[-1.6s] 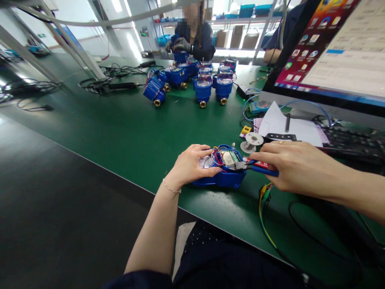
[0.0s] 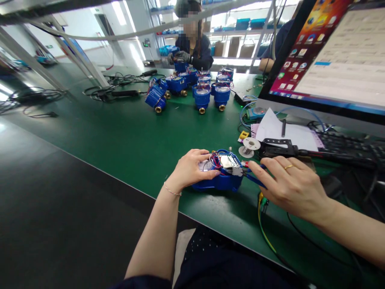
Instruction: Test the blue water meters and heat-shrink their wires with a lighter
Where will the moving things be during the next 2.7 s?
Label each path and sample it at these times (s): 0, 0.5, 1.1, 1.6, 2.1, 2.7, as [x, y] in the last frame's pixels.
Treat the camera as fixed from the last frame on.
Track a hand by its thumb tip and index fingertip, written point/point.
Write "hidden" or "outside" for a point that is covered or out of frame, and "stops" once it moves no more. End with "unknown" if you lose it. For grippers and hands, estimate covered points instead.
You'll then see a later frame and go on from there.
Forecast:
blue-handled cutting pliers: [249, 173] [249, 173] [250, 169] [248, 174] [242, 196] [233, 200]
blue water meter: [218, 173] [219, 172] [219, 172] [219, 172] [220, 171] [209, 161]
left hand: [219, 174]/[216, 157] [219, 173]/[216, 156] [218, 173]/[215, 156] [219, 174]/[216, 156] [219, 173]/[215, 155] [203, 173]/[196, 151]
right hand: [260, 173]/[250, 165] [260, 173]/[250, 163] [259, 176]/[246, 165] [256, 175]/[247, 165] [251, 198]/[237, 187] [241, 209]/[232, 192]

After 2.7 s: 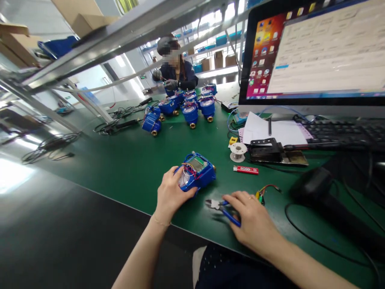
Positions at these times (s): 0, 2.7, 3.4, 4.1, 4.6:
blue-handled cutting pliers: [224, 209] hidden [235, 182] [230, 178] [230, 177]
blue water meter: [195, 174] [173, 116] stops
blue water meter: [152, 123] [184, 176] [197, 184] stops
left hand: [194, 186]/[185, 167] [176, 195]/[167, 170] [194, 192]/[193, 168] [197, 190]/[198, 170] [196, 190]/[198, 170]

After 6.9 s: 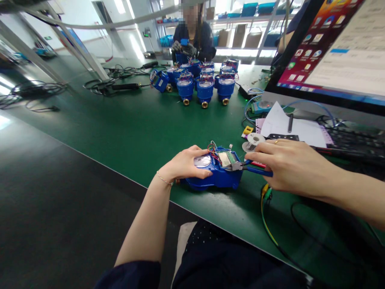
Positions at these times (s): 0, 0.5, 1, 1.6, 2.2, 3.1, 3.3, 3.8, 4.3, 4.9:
blue-handled cutting pliers: [249, 167] [249, 166] [249, 167] [248, 166] [248, 168] [249, 167] [248, 167] [247, 167] [240, 190] [227, 213]
left hand: [212, 175]/[212, 153] [212, 175]/[211, 153] [212, 175]/[211, 153] [212, 175]/[211, 153] [212, 174]/[211, 153] [212, 174]/[209, 152] [212, 174]/[210, 151] [211, 172]/[209, 151] [212, 171]/[209, 151] [210, 188]/[205, 156]
right hand: [269, 168]/[249, 161] [265, 165]/[245, 160] [263, 166]/[250, 160] [263, 166]/[246, 160] [262, 169]/[248, 163] [259, 165]/[248, 158] [261, 165]/[247, 157] [258, 165]/[246, 157] [253, 198]/[236, 189] [238, 217]/[228, 203]

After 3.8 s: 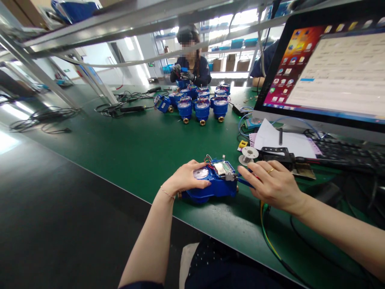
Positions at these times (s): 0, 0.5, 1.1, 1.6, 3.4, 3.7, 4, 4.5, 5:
blue-handled cutting pliers: [241, 178] [236, 200] [227, 225] [277, 199] hidden hidden hidden [274, 222] [241, 181]
blue water meter: [211, 181] [210, 180] [211, 181] [185, 159] [168, 111] stops
blue water meter: [220, 108] [220, 108] [220, 108] [220, 108] [223, 107] [224, 108] [221, 125] [206, 188] [206, 185]
left hand: [210, 185]/[208, 165] [210, 183]/[207, 164] [209, 200]/[204, 169] [194, 164]/[180, 156] [232, 104]/[221, 95] [230, 107]/[223, 99] [223, 129]/[221, 116] [203, 204]/[206, 178] [198, 193]/[207, 170]
right hand: [250, 176]/[239, 169] [248, 207]/[232, 199] [238, 228]/[228, 214] [289, 203]/[279, 188] unknown

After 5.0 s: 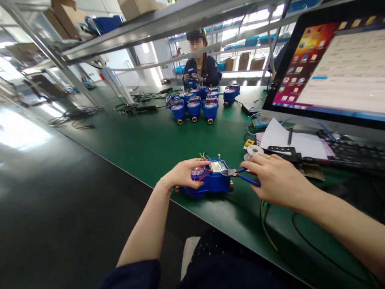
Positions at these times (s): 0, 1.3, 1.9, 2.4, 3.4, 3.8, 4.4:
blue-handled cutting pliers: [241, 174] [236, 176] [236, 178] [236, 177] stops
right hand: [252, 179]/[242, 168] [250, 177]/[236, 172] [251, 178]/[237, 173] [247, 178]/[235, 173] [249, 178]/[242, 176] [248, 179]/[236, 174] [247, 178]/[238, 174]

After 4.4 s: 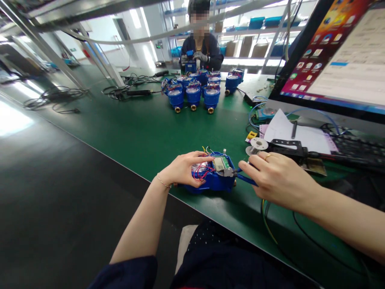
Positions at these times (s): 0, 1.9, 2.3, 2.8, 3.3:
blue-handled cutting pliers: [239, 174] hidden hidden hidden [333, 224]
blue water meter: [212, 173] [227, 113] [233, 96] stops
left hand: [202, 182]/[214, 159] [228, 124]/[225, 110] [236, 103]/[232, 91] [226, 115]/[226, 105] [212, 153]/[206, 143]

